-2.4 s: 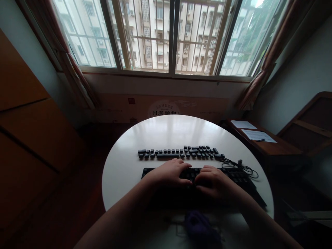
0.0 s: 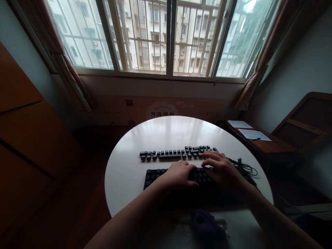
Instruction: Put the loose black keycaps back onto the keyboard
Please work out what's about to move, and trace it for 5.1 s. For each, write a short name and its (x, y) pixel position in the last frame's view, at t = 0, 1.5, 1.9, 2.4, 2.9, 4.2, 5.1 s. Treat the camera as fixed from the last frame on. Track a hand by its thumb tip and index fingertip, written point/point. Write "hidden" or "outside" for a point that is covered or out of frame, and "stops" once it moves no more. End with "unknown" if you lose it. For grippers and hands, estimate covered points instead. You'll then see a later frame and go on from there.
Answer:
small black keycap: (186, 148) (185, 142) (201, 174) (202, 183) (201, 184) hidden hidden
left hand: (199, 188)/(197, 170) (182, 167)/(182, 164) (181, 168)/(178, 168) (181, 169)/(177, 169) (182, 170)/(177, 170) (182, 170)/(178, 169) (186, 179)/(184, 174)
right hand: (207, 167)/(203, 167) (187, 143)/(185, 144) (207, 178)/(202, 176) (208, 185)/(204, 186) (208, 186)/(206, 190) (207, 197)/(202, 189) (199, 156)/(194, 156)

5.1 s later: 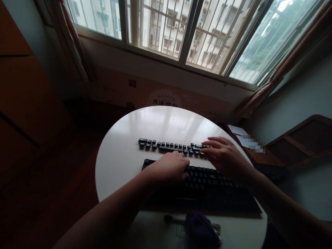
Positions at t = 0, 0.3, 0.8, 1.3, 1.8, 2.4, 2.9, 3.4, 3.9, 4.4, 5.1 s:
small black keycap: (192, 145) (192, 145) (191, 141) (214, 165) (209, 184) (206, 185) hidden hidden hidden hidden hidden
wide black keycap: (198, 146) (198, 146) (198, 146) (198, 146) (198, 146) (198, 146) (198, 146) (198, 146) (197, 146) (193, 143) (221, 174)
right hand: (205, 155)/(199, 155) (196, 144)/(193, 143) (193, 140)/(191, 140) (217, 168)/(212, 165) (213, 189)/(206, 187) (209, 189)/(205, 192) (216, 193)/(206, 190) (211, 160)/(205, 160) (202, 147)/(198, 147) (196, 143)/(193, 143) (226, 180)/(222, 179)

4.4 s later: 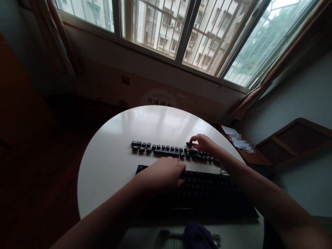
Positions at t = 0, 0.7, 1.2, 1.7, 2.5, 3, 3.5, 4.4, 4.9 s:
wide black keycap: (189, 145) (221, 179) (218, 193) (215, 192) hidden hidden hidden hidden hidden
small black keycap: (202, 149) (202, 149) (202, 149) (202, 149) (202, 149) (202, 149) (202, 149) (201, 143) (241, 183)
right hand: (193, 145)/(190, 145) (225, 186)/(221, 185) (223, 196)/(217, 197) (222, 196)/(216, 197) (227, 206)/(211, 197) (228, 208)/(211, 198) (209, 148)/(206, 146) (202, 144)/(200, 144) (245, 190)/(238, 186)

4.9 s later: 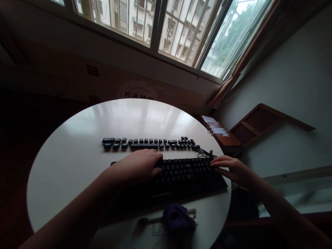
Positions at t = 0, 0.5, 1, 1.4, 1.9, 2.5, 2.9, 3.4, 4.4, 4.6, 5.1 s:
left hand: (159, 171)/(160, 167) (160, 170)/(160, 166) (160, 170)/(161, 167) (160, 170)/(161, 166) (158, 172)/(160, 167) (158, 171)/(160, 166) (160, 173)/(164, 165) (179, 191)/(185, 168) (176, 193)/(185, 170) (174, 193)/(186, 170) (180, 194)/(186, 170)
right hand: (216, 169)/(210, 167) (215, 175)/(209, 172) (215, 175)/(207, 172) (212, 188)/(208, 171) (212, 188)/(210, 172) (215, 184)/(209, 171) (212, 182)/(208, 170) (194, 126)/(188, 124) (188, 139)/(179, 137) (184, 136)/(178, 135) (180, 136)/(181, 133)

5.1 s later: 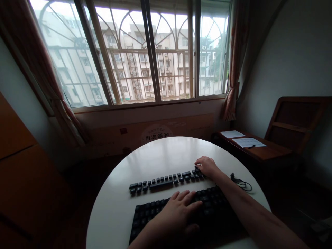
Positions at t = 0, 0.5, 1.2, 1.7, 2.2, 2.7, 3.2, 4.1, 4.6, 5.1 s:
small black keycap: (197, 167) (197, 167) (196, 162) (211, 163) (239, 193) (239, 196) (238, 195) hidden hidden hidden
right hand: (195, 165)/(196, 161) (195, 165)/(196, 161) (198, 161)/(196, 161) (215, 165)/(212, 162) (247, 203)/(242, 199) (247, 202)/(240, 200) (245, 201)/(240, 201) (260, 228)/(247, 202) (249, 220)/(239, 209) (228, 188)/(222, 184)

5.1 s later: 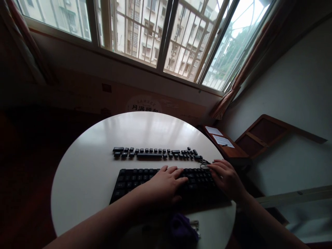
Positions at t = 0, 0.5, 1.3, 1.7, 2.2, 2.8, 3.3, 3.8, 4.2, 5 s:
small black keycap: (189, 148) (189, 148) (200, 148) (222, 176) (220, 181) (222, 181) (220, 180) (224, 178) (222, 181) hidden
right hand: (212, 171)/(207, 167) (189, 145)/(190, 144) (200, 147)/(198, 147) (224, 178)/(219, 176) (222, 184)/(220, 183) (225, 185)/(220, 180) (223, 183)/(219, 181) (225, 181)/(221, 179) (223, 183)/(220, 181) (224, 195)/(217, 183)

